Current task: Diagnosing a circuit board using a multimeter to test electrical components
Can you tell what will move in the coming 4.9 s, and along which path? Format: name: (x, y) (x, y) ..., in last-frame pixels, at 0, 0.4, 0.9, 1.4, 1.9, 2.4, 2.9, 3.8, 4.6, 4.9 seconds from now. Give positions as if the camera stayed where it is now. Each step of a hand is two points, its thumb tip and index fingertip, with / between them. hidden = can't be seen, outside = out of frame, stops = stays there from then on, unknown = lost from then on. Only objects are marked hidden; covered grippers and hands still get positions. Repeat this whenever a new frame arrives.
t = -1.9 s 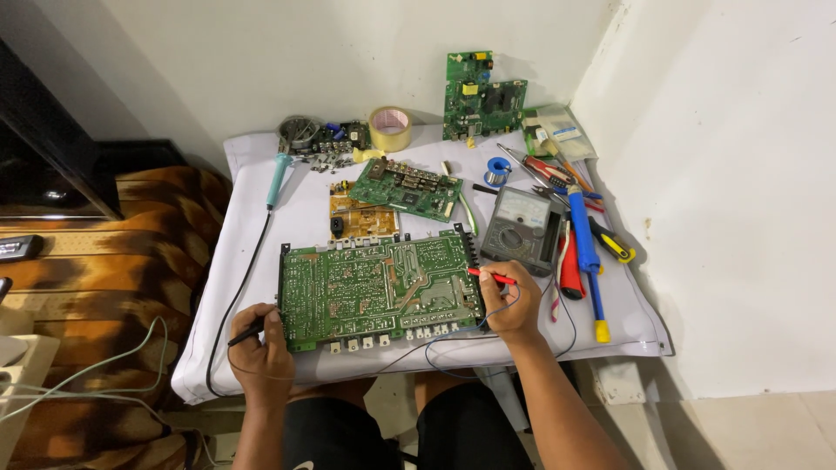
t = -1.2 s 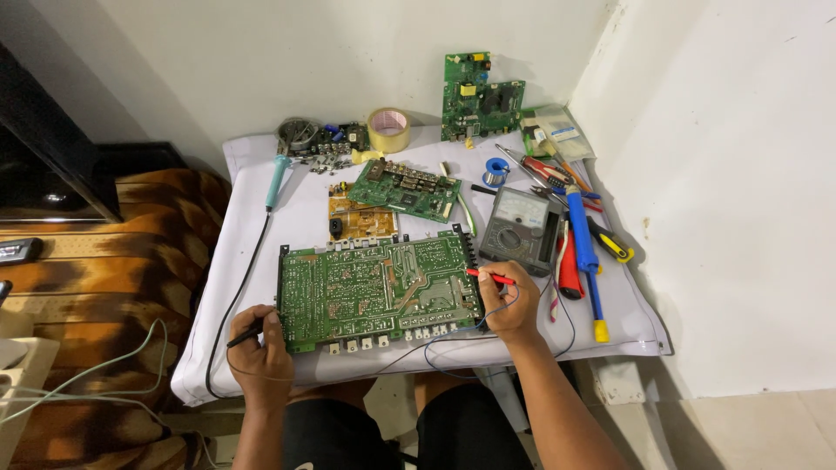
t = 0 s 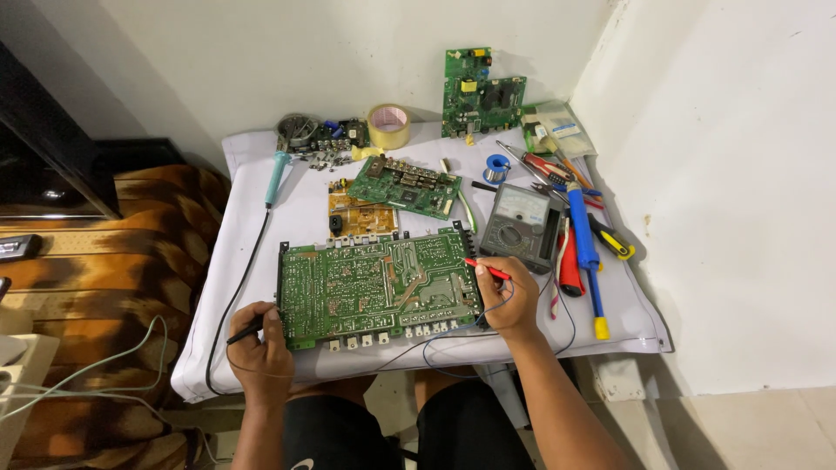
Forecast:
red multimeter probe: (489, 269) (488, 269) (485, 270) (487, 274) (493, 271) (496, 274) (508, 271) stops
right hand: (483, 267)/(478, 264) (483, 267)/(477, 264) (479, 270)/(474, 264) (482, 272)/(476, 271) (488, 269)/(485, 266) (489, 271)/(485, 270) (503, 266)/(498, 266) (497, 265)/(493, 263) (500, 267)/(495, 268) (502, 267)/(497, 270)

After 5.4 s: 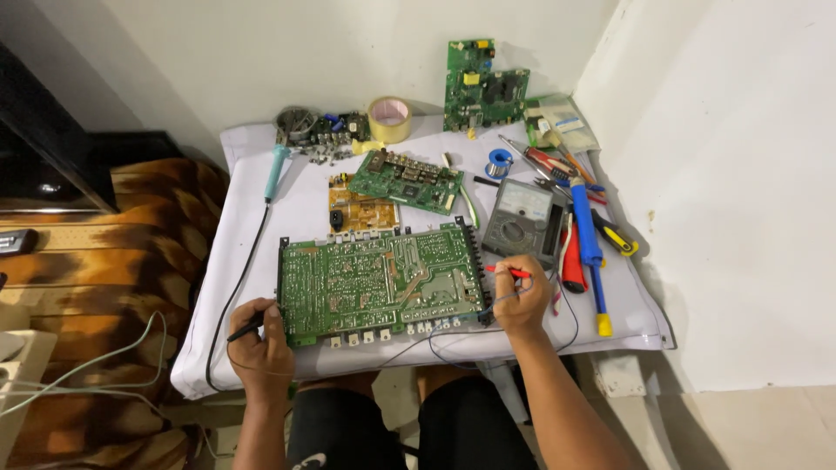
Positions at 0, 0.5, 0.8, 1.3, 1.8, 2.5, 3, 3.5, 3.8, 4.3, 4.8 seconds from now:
red multimeter probe: (509, 270) (512, 274) (511, 266) (509, 265) (505, 262) (507, 266) (507, 266) (493, 271) stops
right hand: (506, 267)/(501, 270) (508, 269)/(503, 276) (505, 262)/(501, 263) (504, 260)/(500, 260) (498, 254)/(496, 256) (498, 259)/(497, 262) (498, 259)/(495, 260) (479, 264)/(479, 265) stops

